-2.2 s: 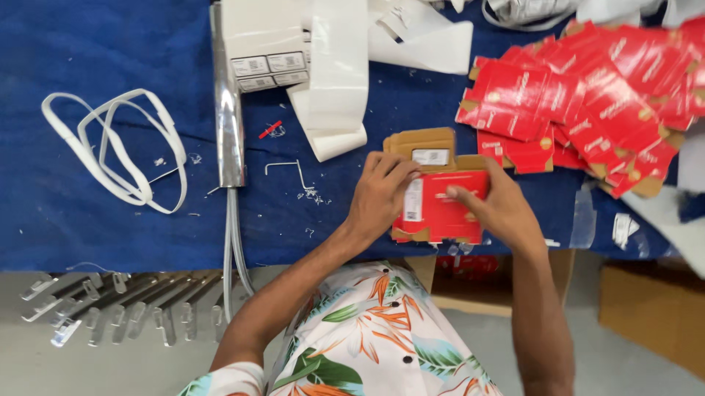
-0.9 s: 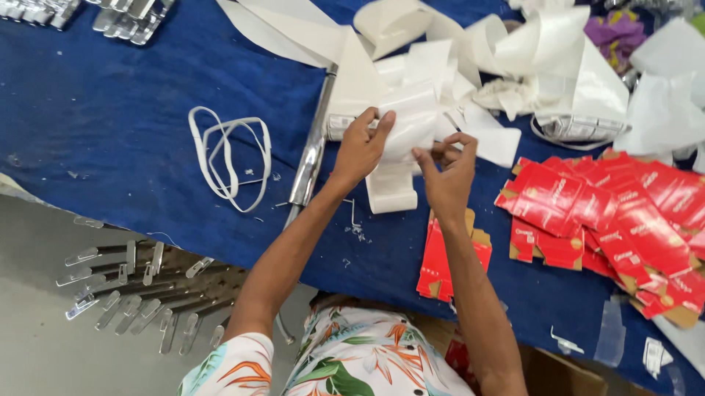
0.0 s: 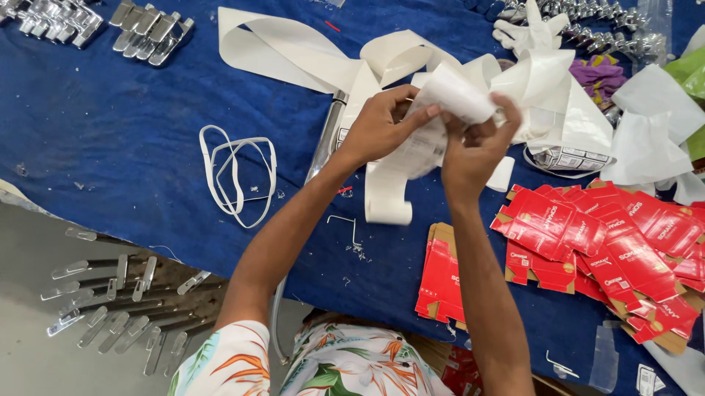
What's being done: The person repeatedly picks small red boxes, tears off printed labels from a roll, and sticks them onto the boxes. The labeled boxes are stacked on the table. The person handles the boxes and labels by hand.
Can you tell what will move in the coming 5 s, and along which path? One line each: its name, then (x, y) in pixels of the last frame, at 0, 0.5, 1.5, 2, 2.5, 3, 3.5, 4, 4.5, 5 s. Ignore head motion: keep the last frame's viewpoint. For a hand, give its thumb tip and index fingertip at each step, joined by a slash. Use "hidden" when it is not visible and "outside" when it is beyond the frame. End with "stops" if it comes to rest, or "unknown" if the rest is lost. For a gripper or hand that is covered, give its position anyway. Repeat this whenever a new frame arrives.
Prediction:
flat red carton: (445, 275) (445, 275) (445, 275) (445, 275) (462, 298) (467, 294) (459, 287) stops
small roll of long white labels: (391, 194) (396, 185) (394, 186) (400, 195) (408, 200) stops
wide roll of black-bordered labels: (348, 132) (348, 132) (348, 132) (348, 132) (348, 132) (348, 132) (348, 132) (381, 143) (368, 134) (371, 133)
left hand: (434, 102)/(427, 101) (399, 135)/(405, 149) (407, 116)/(402, 138) (416, 124)/(401, 103) (452, 257)/(468, 246) (450, 259)/(465, 249) (427, 224)/(430, 211) (370, 124)/(359, 127) (357, 123)/(358, 132) (438, 228)/(435, 210)
right hand: (443, 113)/(493, 95) (410, 154)/(422, 130) (409, 148)/(408, 137) (495, 216)/(506, 207) (457, 272)/(474, 272) (456, 291)/(483, 274) (452, 291)/(477, 273) (400, 175)/(409, 162) (365, 148)/(364, 134) (484, 214)/(486, 211)

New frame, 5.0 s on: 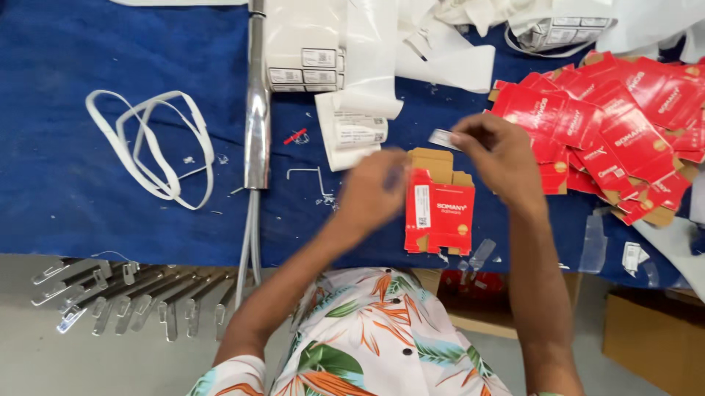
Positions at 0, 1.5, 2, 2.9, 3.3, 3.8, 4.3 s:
flat red carton: (439, 207) (540, 258) (520, 292) hidden hidden hidden hidden
flat red carton: hidden (461, 199) (453, 197) (407, 252) stops
small roll of long white labels: (352, 136) (352, 136) (352, 136) (350, 130) (337, 149) stops
left hand: (398, 169)/(391, 147) (460, 192)/(463, 176) (431, 199)/(416, 156) (335, 95)/(329, 81) (353, 86)/(347, 80) (339, 57)/(359, 69) (345, 48)/(366, 65)
right hand: (449, 140)/(451, 135) (555, 272)/(566, 252) (563, 311)/(564, 321) (382, 123)/(404, 88) (404, 64)/(405, 45) (348, 116)/(335, 93) (344, 112)/(339, 97)

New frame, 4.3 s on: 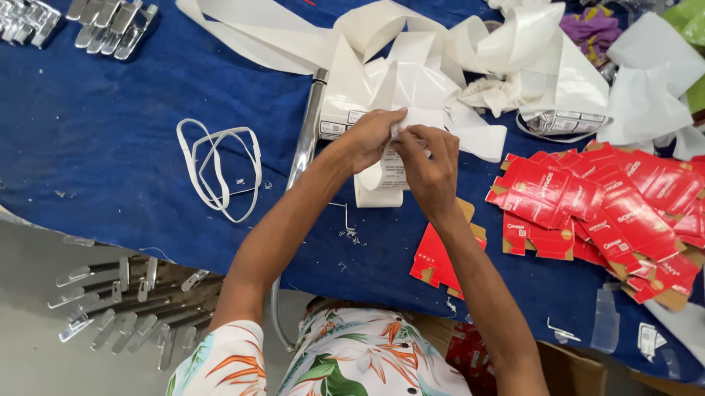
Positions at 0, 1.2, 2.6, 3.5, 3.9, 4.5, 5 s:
flat red carton: (445, 254) (445, 254) (462, 257) (427, 247) (427, 247) (444, 241) (450, 244)
wide roll of black-bordered labels: (344, 117) (344, 117) (344, 117) (352, 118) (343, 119) (354, 129) (354, 129)
left hand: (403, 106)/(416, 121) (399, 109)/(404, 117) (435, 279)/(432, 274) (346, 96)/(335, 91) (339, 105)/(339, 103) (439, 227)/(440, 206) (442, 234)/(442, 210)
right hand: (400, 144)/(401, 130) (400, 135)/(404, 122) (446, 239)/(475, 236) (378, 139)/(386, 119) (345, 123)/(345, 108) (476, 201)/(498, 167) (445, 212)/(452, 195)

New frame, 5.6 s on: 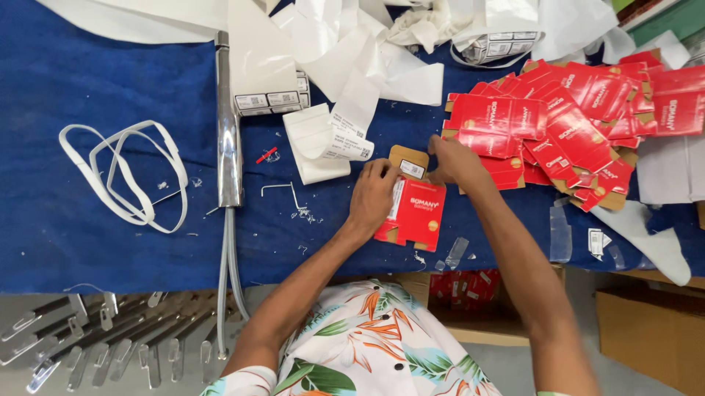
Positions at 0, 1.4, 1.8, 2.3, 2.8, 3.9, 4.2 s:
flat red carton: hidden (598, 161) (645, 152) (420, 201) (408, 196) (407, 227) hidden
flat red carton: hidden (507, 122) (507, 122) (515, 126) (497, 108) (424, 185) hidden
flat red carton: hidden hidden hidden hidden hidden (520, 136) (416, 179)
left hand: (393, 181)/(398, 168) (424, 226)/(422, 214) (445, 220)/(438, 199) (415, 186)/(414, 180) (399, 179)/(401, 177) (406, 186)/(402, 177) (403, 172)/(395, 167)
right hand: (425, 181)/(434, 148) (550, 173)/(567, 129) (641, 192)/(649, 182) (489, 158)/(504, 111) (473, 147)/(480, 95) (507, 174)/(533, 161) (405, 230)/(412, 203)

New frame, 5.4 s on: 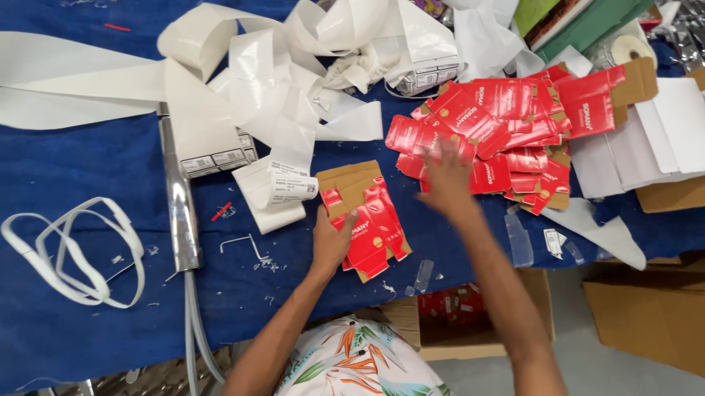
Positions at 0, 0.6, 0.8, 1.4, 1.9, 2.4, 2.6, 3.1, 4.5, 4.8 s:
flat red carton: (427, 143) (388, 216) (380, 218) (387, 219) hidden hidden hidden hidden hidden hidden
flat red carton: (479, 175) (479, 175) (479, 175) (450, 180) (393, 227) (363, 227) (367, 218) stops
left hand: (355, 211)/(341, 207) (344, 201)/(343, 198) (340, 199)/(344, 202) (362, 216)/(343, 202) (343, 199)/(344, 206) (362, 202)/(345, 201) (367, 202)/(346, 200) (349, 222)/(330, 218) (276, 138)/(281, 153) (263, 137)/(245, 129)
right hand: (416, 199)/(422, 153) (415, 208)/(423, 193) (434, 196)/(451, 183) (492, 181)/(478, 168) (412, 189)/(416, 181) (374, 219)/(393, 197) (378, 213)/(392, 195) (387, 217)/(404, 209) (288, 170)/(284, 163) (369, 165)/(376, 146)

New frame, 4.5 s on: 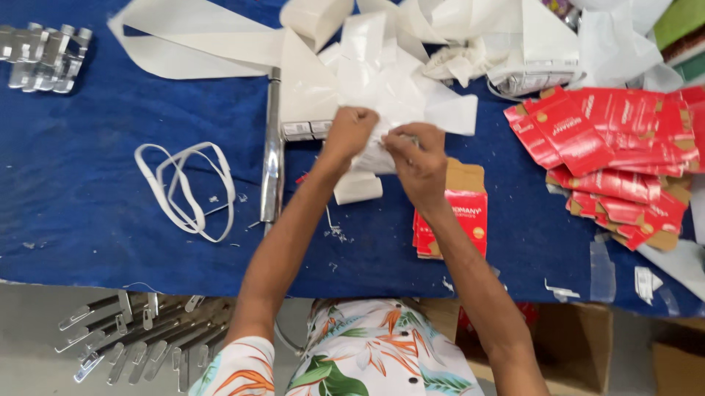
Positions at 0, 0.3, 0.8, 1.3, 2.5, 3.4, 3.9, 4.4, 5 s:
flat red carton: (453, 215) (453, 215) (447, 218) (449, 212) (428, 200) (428, 200) (425, 206) (426, 205) (408, 199)
small roll of long white labels: (361, 174) (369, 167) (337, 168) stops
wide roll of black-bordered labels: (308, 119) (308, 119) (308, 119) (308, 119) (279, 104) (293, 106) (294, 112) stops
left hand: (375, 112)/(375, 127) (372, 105)/(357, 95) (430, 260)/(416, 263) (426, 250)/(416, 250) (270, 79)/(275, 89) (274, 85)/(281, 97) (424, 193)/(418, 165) (416, 196)/(415, 179) (378, 172)/(369, 153)
right hand: (388, 140)/(388, 132) (464, 153)/(476, 136) (437, 211)/(459, 204) (433, 243)/(455, 191) (280, 114)/(273, 97) (285, 133)/(280, 127) (461, 165)/(472, 138) (420, 177)/(433, 151) (434, 153)/(446, 124)

